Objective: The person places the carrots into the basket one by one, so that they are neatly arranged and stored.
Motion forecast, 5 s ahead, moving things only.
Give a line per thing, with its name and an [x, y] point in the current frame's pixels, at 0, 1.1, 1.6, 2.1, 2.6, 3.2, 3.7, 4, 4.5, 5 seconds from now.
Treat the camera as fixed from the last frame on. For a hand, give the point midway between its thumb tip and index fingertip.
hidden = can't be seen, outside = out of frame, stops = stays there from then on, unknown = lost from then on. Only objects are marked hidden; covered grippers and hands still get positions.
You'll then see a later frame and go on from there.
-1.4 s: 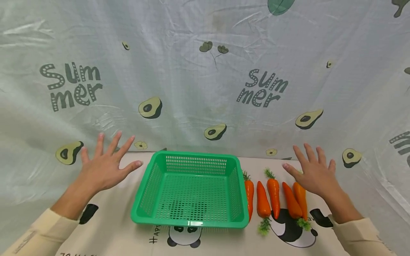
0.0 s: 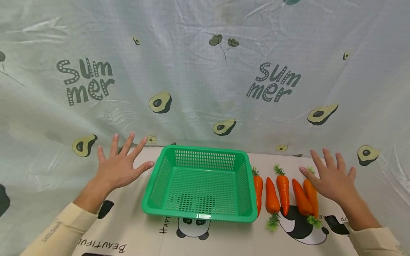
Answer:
left hand: [147, 150] [151, 156] [152, 160] [156, 164] [158, 166] [157, 166] [156, 168] [158, 170] stops
right hand: [303, 158] [304, 167] [303, 169] [308, 172] [310, 176] [313, 181] [314, 184] [311, 188] [309, 190] [309, 192]

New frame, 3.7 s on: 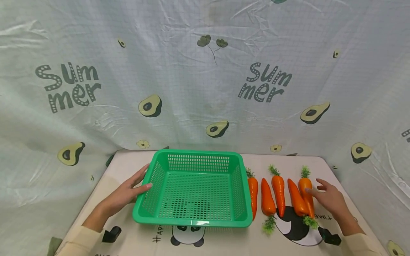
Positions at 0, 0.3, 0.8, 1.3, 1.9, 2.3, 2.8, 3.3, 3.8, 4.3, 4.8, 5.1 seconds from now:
light orange carrot: [307, 196] [307, 196] [306, 195] [306, 195] [309, 195] [307, 193] [302, 188] [296, 185] [290, 182] [285, 179] [281, 176] [276, 173]
right hand: [310, 184] [307, 187] [304, 190] [304, 191] [305, 193] [303, 189] [298, 184] [292, 181] [285, 179] [279, 175] [274, 171] [269, 168]

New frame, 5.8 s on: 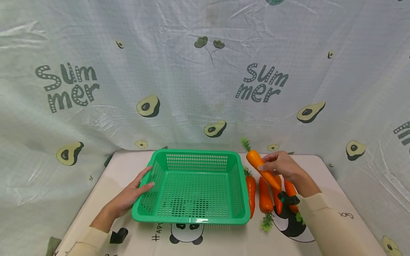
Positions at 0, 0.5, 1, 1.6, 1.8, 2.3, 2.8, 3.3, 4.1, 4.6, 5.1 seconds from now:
light orange carrot: [263, 169] [254, 166] [244, 164] [233, 164] [228, 163] [217, 163] [209, 164] [202, 166] [200, 170] [198, 173] [198, 174]
right hand: [255, 165] [247, 163] [237, 162] [225, 162] [221, 162] [211, 162] [202, 164] [196, 165] [193, 170] [192, 173] [193, 174]

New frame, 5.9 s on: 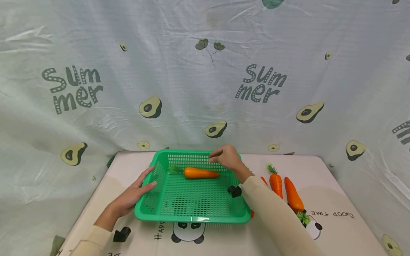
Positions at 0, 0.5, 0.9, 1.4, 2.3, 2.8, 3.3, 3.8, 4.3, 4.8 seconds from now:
dark orange carrot: [293, 196] [293, 196] [293, 196] [293, 196] [293, 196] [294, 195] [294, 195] [295, 191] [294, 185] [289, 180]
right hand: [206, 159] [223, 155] [239, 156] [255, 162] [285, 180] [289, 188] [289, 189] [291, 184] [289, 179] [284, 173]

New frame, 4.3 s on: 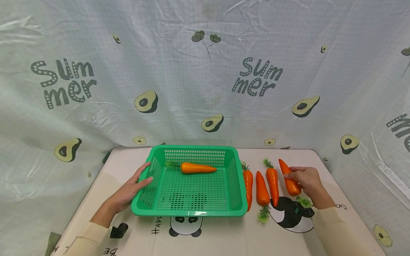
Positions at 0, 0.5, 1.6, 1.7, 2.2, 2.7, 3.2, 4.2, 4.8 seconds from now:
dark orange carrot: [290, 178] [285, 174] [262, 166] [260, 166] [248, 163] [237, 163] [226, 162] [208, 163] [202, 162]
right hand: [285, 173] [280, 168] [255, 161] [252, 160] [242, 158] [231, 158] [220, 159] [204, 161] [199, 163]

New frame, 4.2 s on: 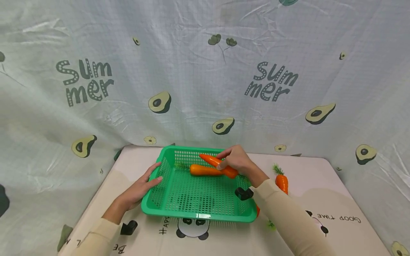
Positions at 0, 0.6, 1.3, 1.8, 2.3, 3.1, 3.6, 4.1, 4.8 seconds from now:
dark orange carrot: [220, 166] [213, 166] [211, 168] [210, 169] [209, 170] [209, 171] [209, 172] stops
right hand: [214, 163] [209, 165] [207, 167] [205, 168] [205, 169] [204, 171] stops

